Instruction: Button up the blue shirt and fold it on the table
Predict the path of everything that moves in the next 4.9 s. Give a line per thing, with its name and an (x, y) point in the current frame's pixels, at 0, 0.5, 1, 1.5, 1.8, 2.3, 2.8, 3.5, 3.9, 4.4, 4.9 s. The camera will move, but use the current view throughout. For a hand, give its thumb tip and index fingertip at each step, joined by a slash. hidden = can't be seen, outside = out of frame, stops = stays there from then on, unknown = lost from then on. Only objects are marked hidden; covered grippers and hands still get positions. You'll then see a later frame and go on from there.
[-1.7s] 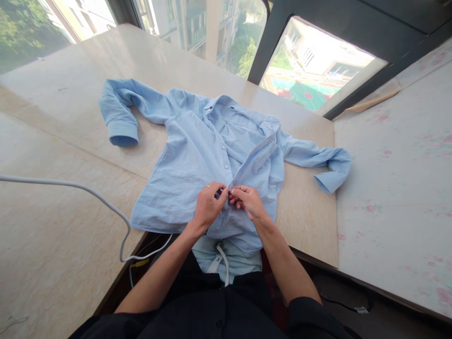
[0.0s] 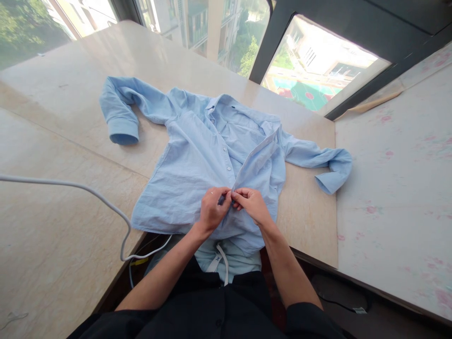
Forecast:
left hand: (229, 194)/(230, 193) (229, 192)/(226, 187) (228, 189)/(224, 186) (222, 188)/(220, 183) (188, 172)/(176, 162) (160, 162)/(157, 162) (157, 161)/(156, 162) (165, 169)/(153, 161) (165, 165)/(156, 158) (204, 168)/(197, 153) (225, 162)/(223, 152)
right hand: (230, 193)/(230, 198) (232, 193)/(234, 198) (231, 193)/(233, 198) (240, 187)/(241, 188) (270, 190)/(285, 185) (275, 195)/(277, 207) (273, 207)/(279, 214) (285, 228)/(283, 224) (297, 228)/(299, 233) (286, 196)/(289, 189) (254, 174)/(252, 169)

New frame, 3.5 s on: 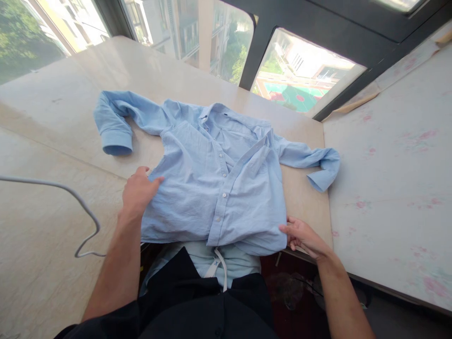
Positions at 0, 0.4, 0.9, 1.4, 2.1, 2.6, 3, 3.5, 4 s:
left hand: (161, 176)/(148, 169) (160, 173)/(151, 166) (198, 174)/(191, 159) (219, 167)/(217, 157) (222, 179)/(220, 174) (221, 176)/(223, 179) (227, 175)/(229, 178) stops
right hand: (280, 228)/(279, 224) (292, 227)/(295, 232) (279, 196)/(283, 190) (248, 177)/(246, 172) (235, 177)/(228, 176) (235, 175)/(232, 178) (235, 179)/(232, 180) stops

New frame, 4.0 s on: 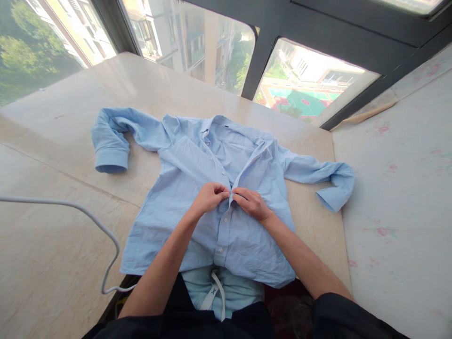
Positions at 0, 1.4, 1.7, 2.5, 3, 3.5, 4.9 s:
right hand: (237, 198)/(232, 199) (233, 196)/(231, 194) (232, 196)/(230, 195) (232, 196)/(229, 192) (232, 197)/(228, 190) (233, 196)/(233, 198) (236, 200)/(230, 200)

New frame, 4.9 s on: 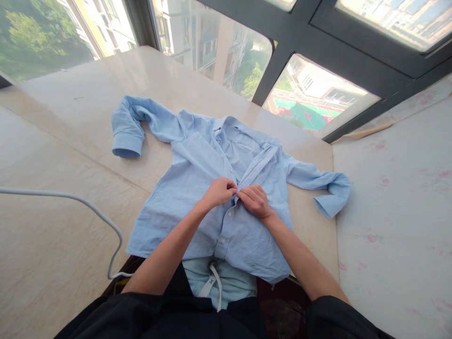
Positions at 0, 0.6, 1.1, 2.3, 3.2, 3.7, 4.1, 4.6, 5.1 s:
left hand: (234, 191)/(236, 193) (232, 191)/(234, 194) (234, 192)/(233, 194) (235, 193)/(235, 195) (234, 193)/(234, 195) (234, 193)/(234, 195) (232, 194)/(234, 196) (235, 202)/(237, 201) (231, 197)/(238, 193)

